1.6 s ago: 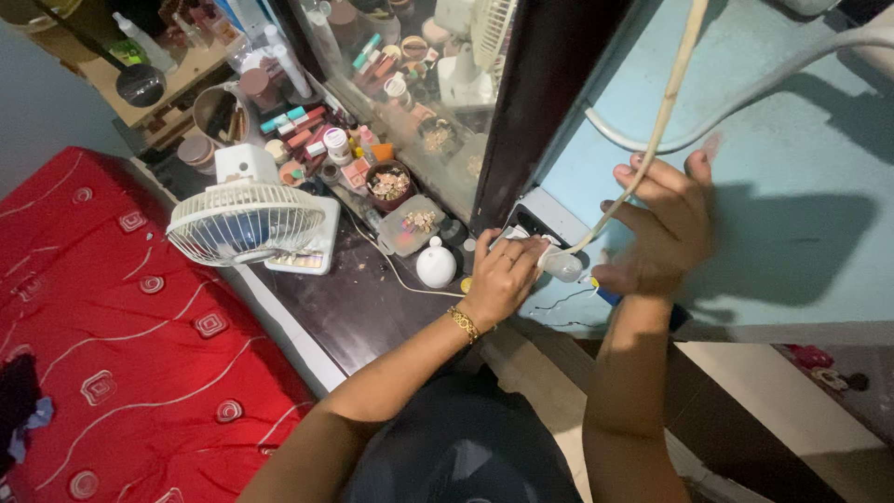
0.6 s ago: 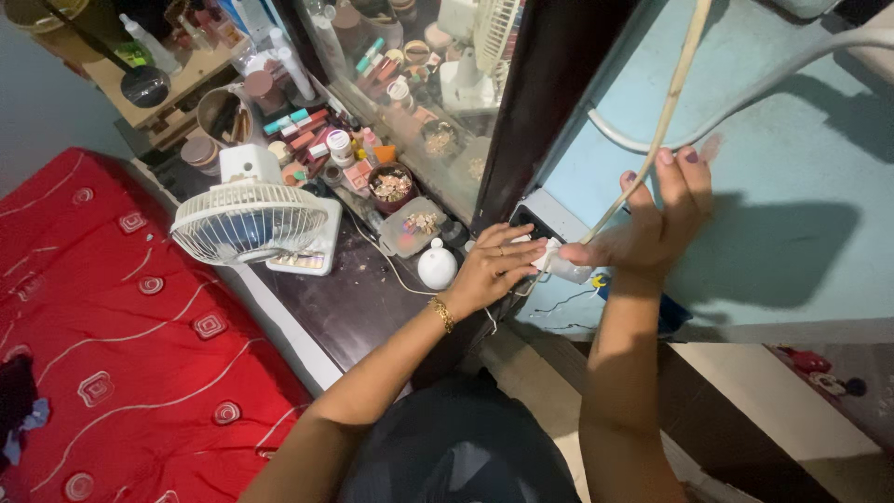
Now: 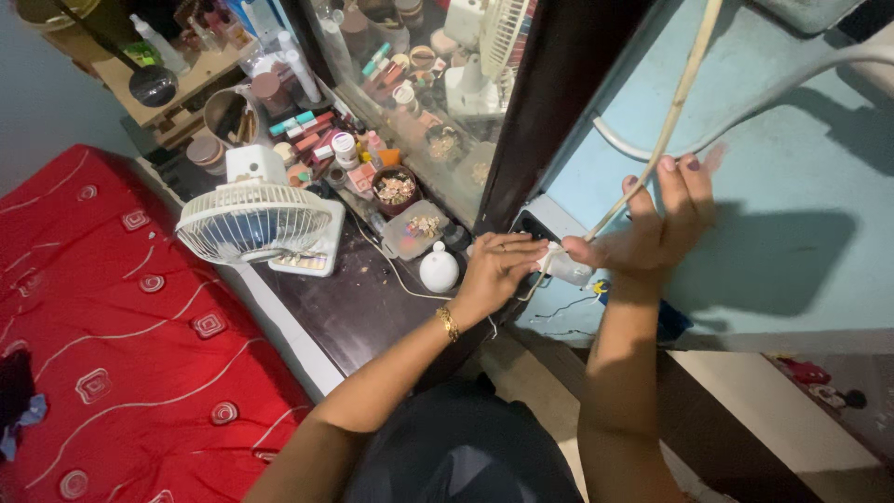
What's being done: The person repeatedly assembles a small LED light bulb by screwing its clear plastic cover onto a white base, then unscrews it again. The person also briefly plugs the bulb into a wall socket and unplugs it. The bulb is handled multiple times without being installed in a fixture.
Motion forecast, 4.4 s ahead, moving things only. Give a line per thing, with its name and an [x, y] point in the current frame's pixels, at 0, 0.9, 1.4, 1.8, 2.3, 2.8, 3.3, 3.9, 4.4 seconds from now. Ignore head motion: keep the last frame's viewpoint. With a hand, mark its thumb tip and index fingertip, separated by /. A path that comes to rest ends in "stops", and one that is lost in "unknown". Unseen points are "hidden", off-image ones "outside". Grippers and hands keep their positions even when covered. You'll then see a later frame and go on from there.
right hand: [566, 242]/[630, 189] [564, 243]/[626, 188] [564, 242]/[619, 197] [567, 250]/[619, 192] [569, 246]/[615, 190] [568, 246]/[624, 190] [566, 249]/[623, 196] [571, 251]/[624, 196] [572, 259]/[625, 195]

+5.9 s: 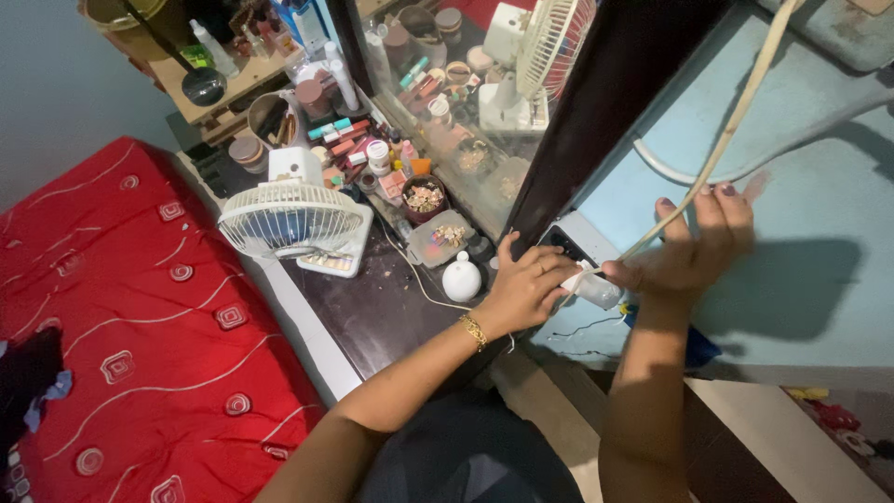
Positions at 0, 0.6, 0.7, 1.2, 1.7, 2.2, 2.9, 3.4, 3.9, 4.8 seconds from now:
white plug-in lamp base: [576, 278] [582, 280] [579, 281] [544, 271] [553, 260] [543, 256] [543, 253] [540, 251] [545, 250] [549, 252]
clear plastic lamp cover: [601, 292] [603, 290] [600, 291] [562, 283] [573, 271] [562, 240] [527, 234] [535, 227] stops
left hand: [563, 292]/[578, 272] [574, 289]/[579, 262] [576, 293]/[575, 264] [533, 280]/[541, 255] [543, 267]/[551, 245] [558, 271]/[541, 241] [557, 259]/[542, 259] [554, 259]/[532, 244] [562, 262]/[538, 251] [550, 261]/[537, 242]

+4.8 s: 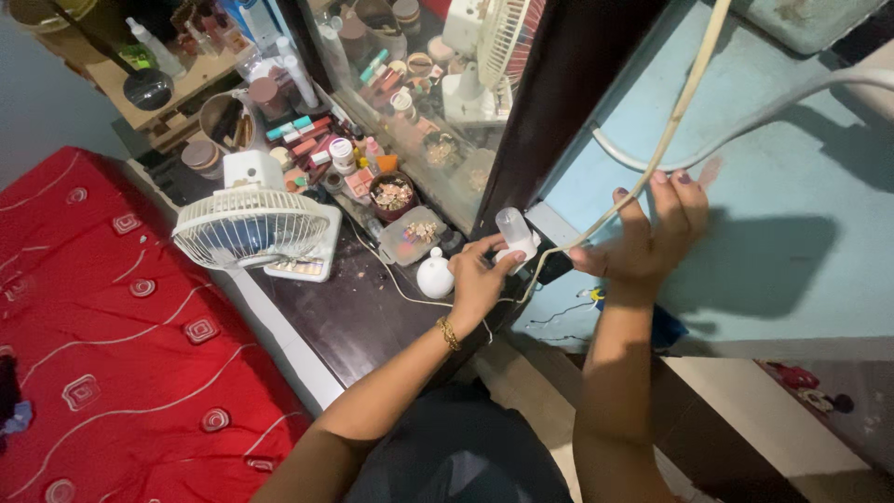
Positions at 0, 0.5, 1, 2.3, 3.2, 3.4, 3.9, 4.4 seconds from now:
left hand: [522, 257]/[509, 238] [524, 256]/[494, 209] [519, 263]/[506, 215] [524, 257]/[507, 213] [513, 261]/[512, 242] [509, 256]/[511, 240] [523, 267]/[508, 239] [529, 271]/[506, 249]

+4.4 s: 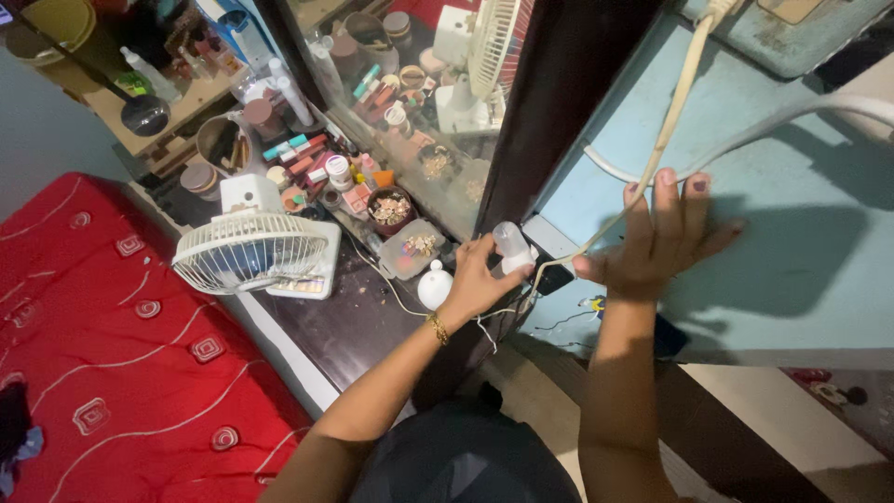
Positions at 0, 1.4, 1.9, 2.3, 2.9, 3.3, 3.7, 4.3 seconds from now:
white plug-in lamp base: [518, 261] [454, 261] [459, 255] [437, 245] [436, 236] [433, 228] [443, 223] [447, 224]
clear plastic lamp cover: [508, 238] [487, 248] [490, 242] [457, 211] [460, 207] [458, 196] [462, 186] [471, 192]
left hand: [528, 274]/[504, 252] [475, 276]/[447, 241] [471, 269]/[451, 237] [464, 247]/[433, 217] [460, 242]/[432, 215] [456, 234]/[429, 203] [469, 223]/[434, 197] [464, 233]/[436, 194]
right hand: [584, 253]/[628, 201] [477, 254]/[489, 216] [489, 249]/[483, 219] [451, 209]/[445, 185] [458, 209]/[450, 181] [463, 202]/[457, 164] [459, 194]/[464, 157] [478, 206]/[474, 162]

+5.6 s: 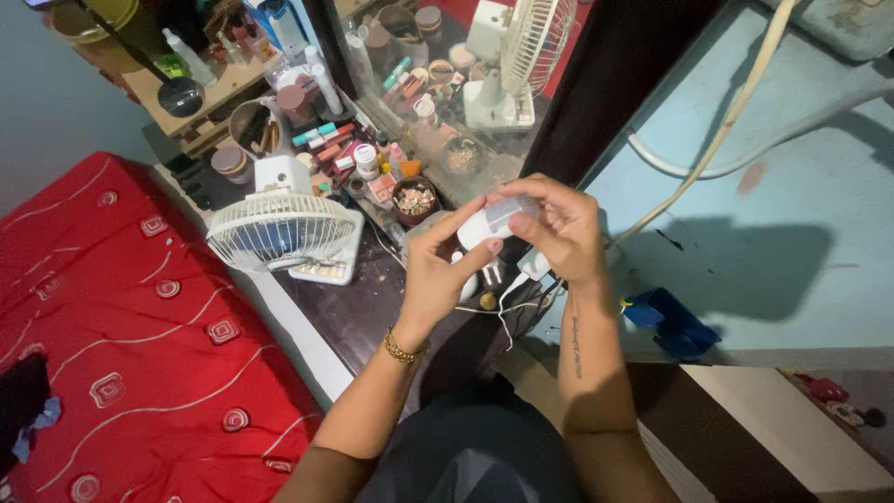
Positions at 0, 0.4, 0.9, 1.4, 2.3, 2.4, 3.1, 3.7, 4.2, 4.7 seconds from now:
white plug-in lamp base: [476, 232] [489, 230] [494, 230] [497, 223] [504, 219] [499, 216] [485, 210] [475, 208] [485, 203] [489, 209]
clear plastic lamp cover: [513, 214] [511, 208] [510, 202] [515, 188] [520, 199] [509, 198] [497, 184] [490, 181] [496, 181] [500, 188]
left hand: [498, 244]/[486, 198] [497, 244]/[494, 200] [489, 240]/[495, 207] [524, 259]/[467, 195] [505, 234]/[488, 209] [499, 230]/[487, 209] [500, 224]/[478, 196] [485, 216]/[460, 191] [494, 225]/[465, 197] [494, 226]/[473, 210]
right hand: [512, 217]/[504, 190] [529, 209]/[512, 187] [526, 209]/[507, 185] [524, 188]/[515, 168] [547, 185]/[514, 177] [516, 197]/[507, 174] [499, 180]/[496, 154] [489, 189]/[485, 153] [507, 178]/[494, 154] [512, 190]/[501, 164]

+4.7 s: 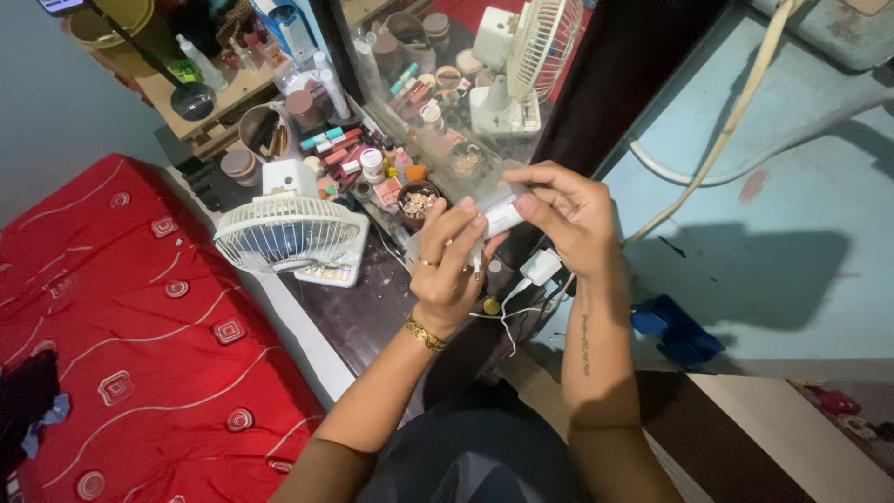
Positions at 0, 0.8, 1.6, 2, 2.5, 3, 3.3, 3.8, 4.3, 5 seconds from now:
white plug-in lamp base: [497, 218] [485, 238] [486, 220] [488, 220] [485, 220] [479, 215] [479, 217] [474, 214] [467, 214] [472, 219]
clear plastic lamp cover: [508, 197] [546, 228] [553, 217] [547, 223] [548, 223] [549, 224] [549, 225] [520, 249] [509, 252] [512, 256]
left hand: [502, 234]/[482, 218] [473, 213]/[486, 186] [505, 251]/[442, 173] [493, 237]/[476, 199] [485, 239]/[467, 207] [475, 232]/[459, 196] [470, 235]/[459, 194] [465, 232]/[438, 194] [463, 228]/[435, 204] [472, 232]/[446, 214]
right hand: [521, 199]/[510, 175] [549, 184]/[533, 196] [518, 205]/[524, 193] [511, 211]/[515, 197] [508, 220]/[513, 197] [501, 228]/[503, 204] [517, 213]/[525, 173] [501, 220]/[507, 178] [491, 225]/[494, 190] [494, 230]/[497, 196]

